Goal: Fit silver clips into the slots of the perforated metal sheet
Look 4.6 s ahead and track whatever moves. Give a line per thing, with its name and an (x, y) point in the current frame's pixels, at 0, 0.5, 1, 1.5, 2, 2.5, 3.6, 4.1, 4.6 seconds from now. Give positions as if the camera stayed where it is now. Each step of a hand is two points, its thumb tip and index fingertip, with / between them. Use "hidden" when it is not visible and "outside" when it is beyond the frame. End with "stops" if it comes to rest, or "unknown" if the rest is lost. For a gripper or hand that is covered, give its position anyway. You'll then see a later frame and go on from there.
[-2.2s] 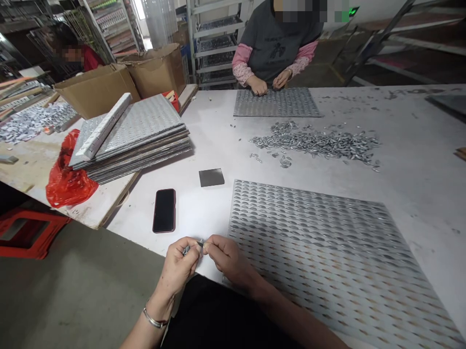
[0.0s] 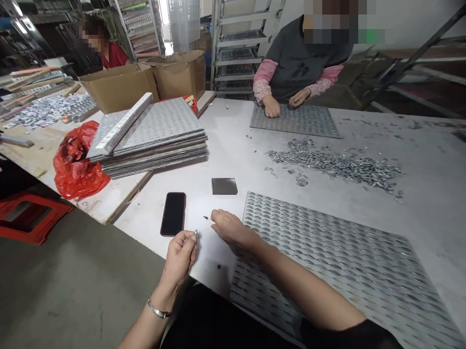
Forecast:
small craft knife with cream handle: (212, 221) (213, 244) (213, 249) (221, 235) (210, 249) (214, 240) (207, 237) (210, 249) (212, 252)
handful of silver clips: (186, 240) (192, 246) (192, 250) (190, 254) (190, 252) (189, 253) (185, 248) (187, 252) (187, 253)
left hand: (197, 234)/(195, 240) (203, 241)/(202, 247) (204, 244)/(203, 251) (201, 246)/(200, 251) (202, 245)/(200, 252) (200, 246)/(199, 251) (197, 242)/(197, 249) (200, 244)/(198, 252) (201, 245)/(199, 253)
right hand: (216, 225)/(213, 224) (217, 241)/(212, 248) (214, 246)/(217, 260) (221, 235)/(222, 247) (211, 247)/(215, 260) (214, 240)/(217, 253) (213, 240)/(205, 241) (206, 250)/(206, 256) (208, 249)/(208, 253)

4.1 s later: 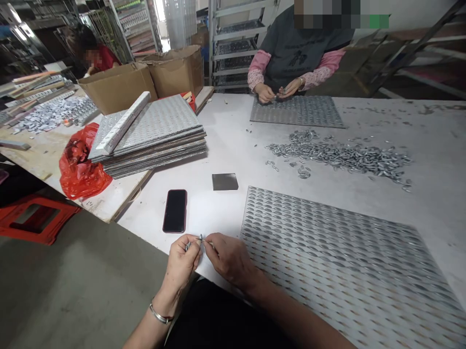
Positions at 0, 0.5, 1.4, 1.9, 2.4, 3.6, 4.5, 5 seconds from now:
small craft knife with cream handle: (210, 243) (211, 245) (211, 244) (213, 217) (214, 207) stops
dark rectangular sanding block: (225, 181) (225, 181) (225, 181) (225, 181) (215, 186) (223, 231) (225, 247) (228, 254)
handful of silver clips: (188, 246) (188, 248) (188, 246) (187, 244) (184, 242) (191, 254) (196, 257) (199, 257)
left hand: (200, 239)/(199, 247) (201, 239)/(199, 248) (201, 237)/(198, 246) (198, 237)/(195, 245) (196, 233)/(196, 240) (206, 251)/(202, 259) (210, 257)/(205, 262) (213, 258)/(208, 263)
right hand: (207, 244)/(207, 250) (208, 243)/(208, 248) (209, 241)/(210, 246) (211, 215)/(212, 218) (214, 198)/(210, 180) (225, 253)/(210, 233) (225, 269)/(210, 246) (228, 274)/(211, 248)

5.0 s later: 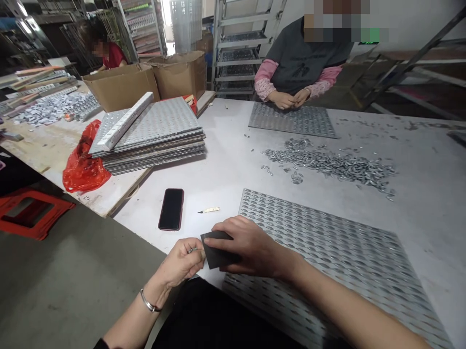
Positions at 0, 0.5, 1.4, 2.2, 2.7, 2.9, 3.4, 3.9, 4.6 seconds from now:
dark rectangular sanding block: (221, 249) (220, 253) (220, 189) (228, 181) stops
handful of silver clips: (193, 251) (187, 245) (188, 239) (274, 281) (247, 268) (243, 266) (238, 262) (252, 277) (254, 280)
left hand: (206, 252)/(201, 257) (199, 244)/(195, 250) (201, 235)/(198, 241) (293, 275)/(281, 280) (263, 259)/(257, 267) (257, 255)/(251, 265) (250, 251)/(247, 261) (261, 250)/(264, 257) (271, 267)/(261, 277)
right hand: (220, 267)/(205, 243) (220, 266)/(207, 244) (214, 204)/(210, 192) (314, 261)/(307, 265) (282, 240)/(277, 244) (268, 235)/(265, 240) (267, 235)/(266, 232) (258, 274)/(254, 275) (273, 275)/(264, 268)

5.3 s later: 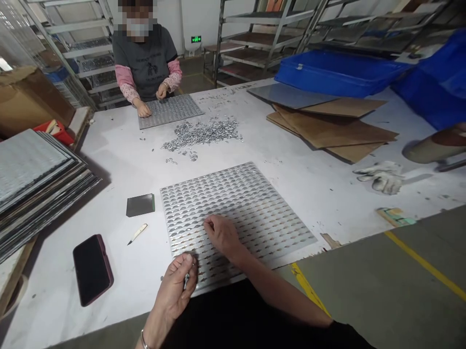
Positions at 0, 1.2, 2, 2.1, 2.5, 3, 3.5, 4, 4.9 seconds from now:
handful of silver clips: (186, 279) (193, 271) (203, 260) (199, 261) (201, 269) (213, 263) (204, 255) (210, 268) (217, 268)
left hand: (191, 255)/(194, 266) (197, 248)/(196, 259) (208, 242)/(207, 241) (205, 244)/(204, 241) (209, 250)/(207, 254) (215, 242)/(211, 247) (212, 245)/(207, 256) (218, 248)/(215, 253) (216, 240)/(220, 238)
right hand: (208, 223)/(207, 226) (215, 219)/(215, 225) (222, 233)/(220, 235) (225, 221)/(222, 223) (224, 215)/(220, 216) (221, 251)/(215, 256) (217, 250)/(217, 253) (229, 247)/(227, 252) (221, 256)/(220, 263)

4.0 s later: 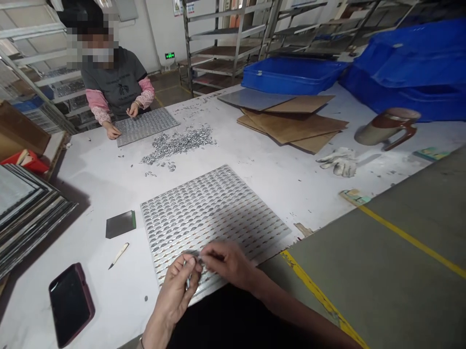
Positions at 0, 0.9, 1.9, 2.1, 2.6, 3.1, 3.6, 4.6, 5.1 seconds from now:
handful of silver clips: (188, 281) (195, 280) (189, 277) (191, 276) (190, 279) (187, 276) (207, 272) (208, 266) (201, 266)
left hand: (194, 259)/(194, 265) (191, 252)/(199, 247) (195, 256)/(197, 262) (197, 255)/(198, 262) (197, 259)/(197, 265) (189, 256)/(194, 261) (204, 242)/(210, 248) (216, 249)/(217, 247) (207, 248)/(208, 252)
right hand: (205, 256)/(204, 262) (198, 267)/(198, 274) (215, 216)/(215, 222) (216, 216)/(216, 221) (209, 219)/(206, 222) (206, 219)/(206, 222) (211, 265)/(213, 271) (229, 216)/(228, 220) (224, 212)/(223, 216)

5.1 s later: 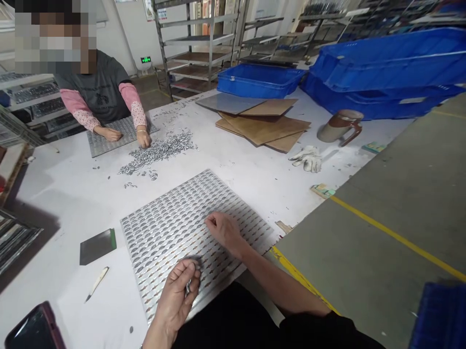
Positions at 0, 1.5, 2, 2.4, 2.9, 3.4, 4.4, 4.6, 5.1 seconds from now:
handful of silver clips: (189, 285) (200, 277) (211, 277) (207, 279) (204, 279) (202, 276) (196, 275) (194, 278) (187, 287)
left hand: (194, 264)/(196, 267) (206, 254)/(206, 252) (221, 257)/(224, 242) (209, 256)/(212, 248) (211, 255)/(206, 262) (205, 255)/(206, 258) (201, 255)/(204, 258) (198, 255)/(202, 259) (190, 264)/(193, 267)
right hand: (209, 220)/(209, 224) (215, 221)/(212, 218) (221, 258)/(222, 266) (216, 264)/(217, 268) (222, 262)/(211, 258) (222, 244)/(223, 248) (214, 208)/(212, 210) (211, 209)/(213, 215) (206, 217)/(207, 221)

